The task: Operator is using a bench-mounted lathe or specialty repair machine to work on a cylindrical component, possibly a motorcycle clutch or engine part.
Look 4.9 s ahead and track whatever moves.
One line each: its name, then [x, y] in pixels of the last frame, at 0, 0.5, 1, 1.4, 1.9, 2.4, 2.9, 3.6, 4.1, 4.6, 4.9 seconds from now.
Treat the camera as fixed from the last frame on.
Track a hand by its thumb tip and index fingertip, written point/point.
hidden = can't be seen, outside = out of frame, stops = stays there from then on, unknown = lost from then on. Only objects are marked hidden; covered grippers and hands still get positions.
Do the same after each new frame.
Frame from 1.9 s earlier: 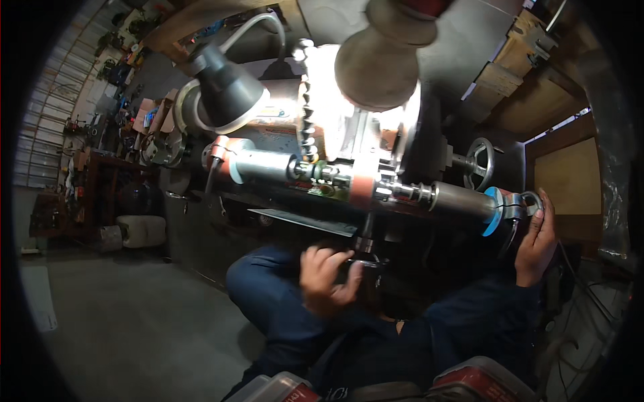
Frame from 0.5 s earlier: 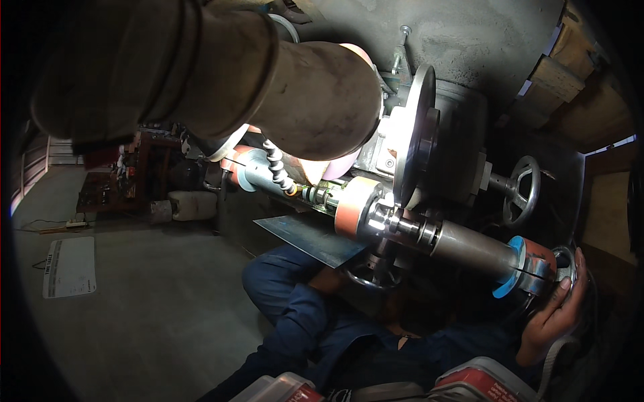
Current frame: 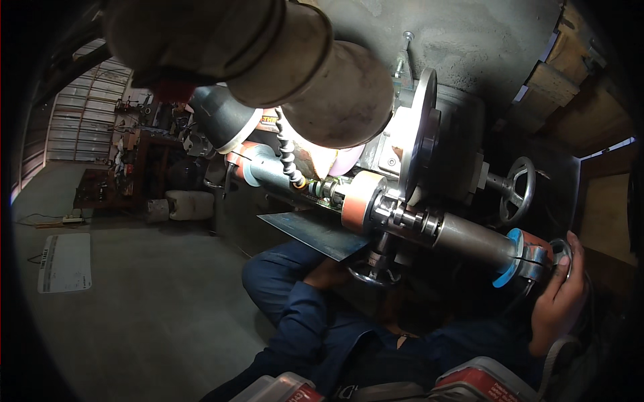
rocking spindle assembly with camshaft: [362, 202] [366, 203] [362, 206] [360, 203] [361, 192] [363, 192] [367, 188] [372, 197] [367, 202] [364, 204] [385, 195]
left hand: [347, 265]/[354, 254] [368, 265]/[370, 247] [361, 269]/[364, 254] [360, 273]/[363, 262] [360, 261]/[362, 254] [359, 267]/[363, 254] [286, 233]/[288, 226] [247, 147]/[241, 135] stops
right hand: [571, 257]/[572, 233] [569, 242]/[567, 231] [562, 234]/[562, 236] [563, 232]/[564, 233] [579, 266]/[591, 249] [568, 267]/[580, 250] [570, 247]/[575, 228] [559, 232]/[553, 236] [574, 242]/[572, 229] [559, 294]/[575, 273] unknown

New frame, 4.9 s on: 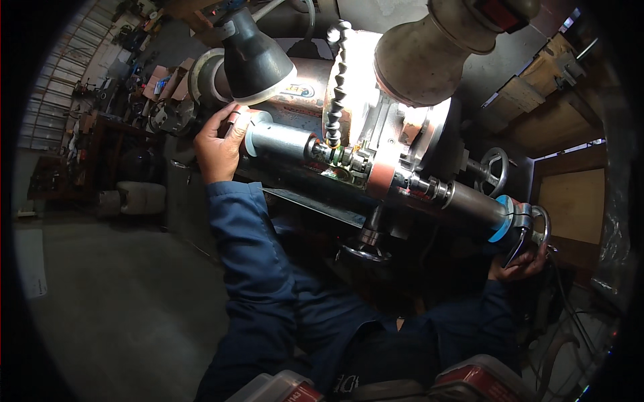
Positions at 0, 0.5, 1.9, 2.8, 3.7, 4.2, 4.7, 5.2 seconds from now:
left hand: [246, 118]/[237, 105] [250, 116]/[239, 103] [248, 117]/[240, 104] [244, 116]/[236, 104] [244, 117]/[237, 105] [242, 117]/[235, 107] [237, 119]/[229, 111] [232, 121]/[230, 111]

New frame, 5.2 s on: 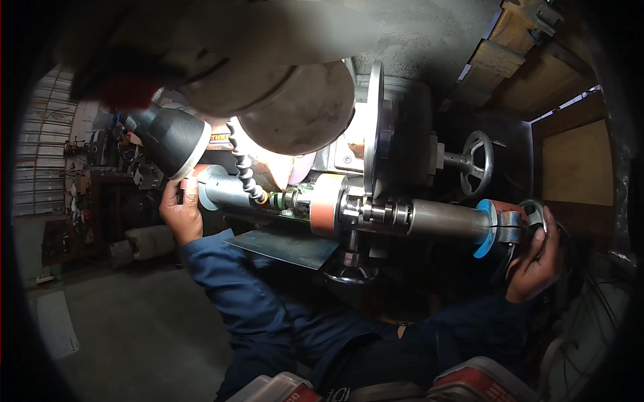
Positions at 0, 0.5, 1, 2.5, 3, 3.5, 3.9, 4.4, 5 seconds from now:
small chrome spindle handwheel: [533, 224] [532, 219] [535, 227] [532, 206] [531, 214] [532, 225] [533, 228] [533, 221] [538, 211]
rocking spindle assembly with camshaft: [328, 205] [327, 203] [326, 206] [331, 183] [325, 189] [325, 194] [327, 193] [328, 193] [343, 200]
left hand: [190, 178]/[187, 167] [188, 178]/[184, 169] [187, 180]/[183, 170] [305, 310]/[291, 290] [340, 259]/[340, 245] [333, 254]/[331, 242] [338, 252]/[339, 239] [294, 240]/[292, 233] [199, 171]/[188, 164]
right hand: [546, 229]/[548, 209] [544, 214]/[541, 197] [525, 269]/[549, 247] [537, 196]/[535, 187] [544, 207]/[542, 192] [547, 231]/[548, 210] [539, 246]/[548, 227] [545, 224]/[547, 204] [523, 176]/[525, 192]

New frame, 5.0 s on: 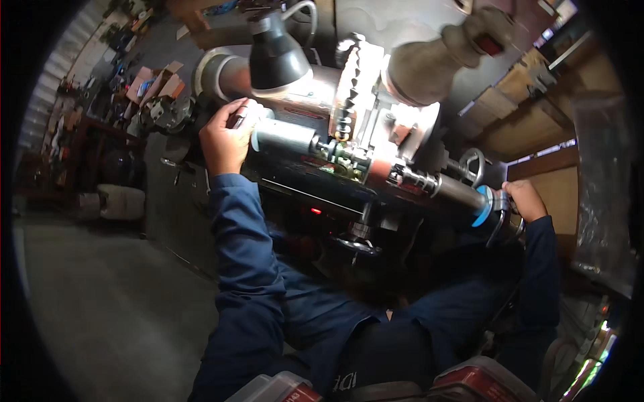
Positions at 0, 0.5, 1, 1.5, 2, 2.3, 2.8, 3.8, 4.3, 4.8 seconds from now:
rocking spindle assembly with camshaft: [381, 168] [389, 165] [389, 164] [395, 162] [382, 165] stops
right hand: [505, 184]/[505, 196] [511, 183]/[509, 193] [521, 187]/[518, 190] [505, 180]/[504, 191] [529, 210]/[529, 201] [525, 227]/[531, 215] [512, 239]/[527, 230] [519, 195]/[515, 191] [521, 211]/[531, 197] [525, 207]/[526, 197]

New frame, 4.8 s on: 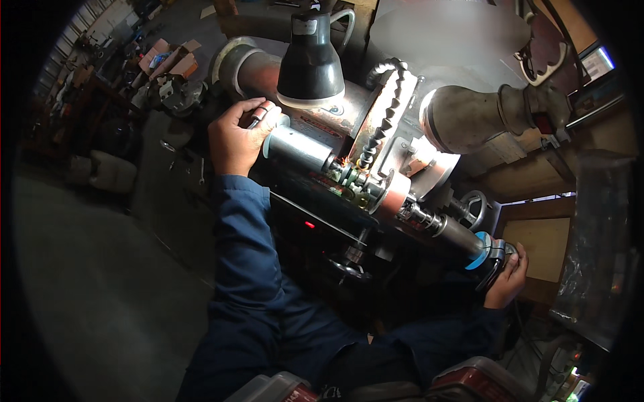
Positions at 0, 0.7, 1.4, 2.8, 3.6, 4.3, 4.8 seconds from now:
left hand: [276, 114]/[263, 103] [277, 114]/[263, 101] [281, 110]/[264, 103] [266, 112]/[254, 103] [255, 109]/[248, 105] stops
right hand: [517, 256]/[520, 246] [514, 270]/[519, 261] [502, 238]/[496, 241] [504, 239]/[497, 242] [514, 267]/[516, 252] [510, 239]/[505, 238] [516, 264]/[515, 249]

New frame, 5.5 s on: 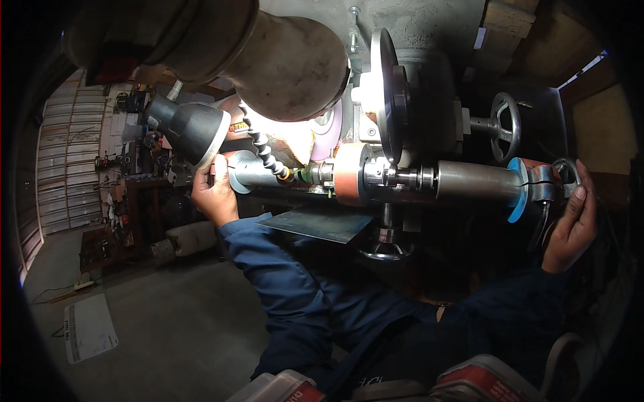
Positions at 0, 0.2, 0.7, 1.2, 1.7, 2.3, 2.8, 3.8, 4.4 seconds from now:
right hand: [583, 189]/[580, 163] [585, 195]/[581, 167] [573, 224]/[586, 198] [584, 200]/[581, 171] [575, 159]/[568, 150] [578, 171]/[571, 154] [578, 221]/[581, 187] [564, 229]/[580, 203] [583, 192]/[584, 165]

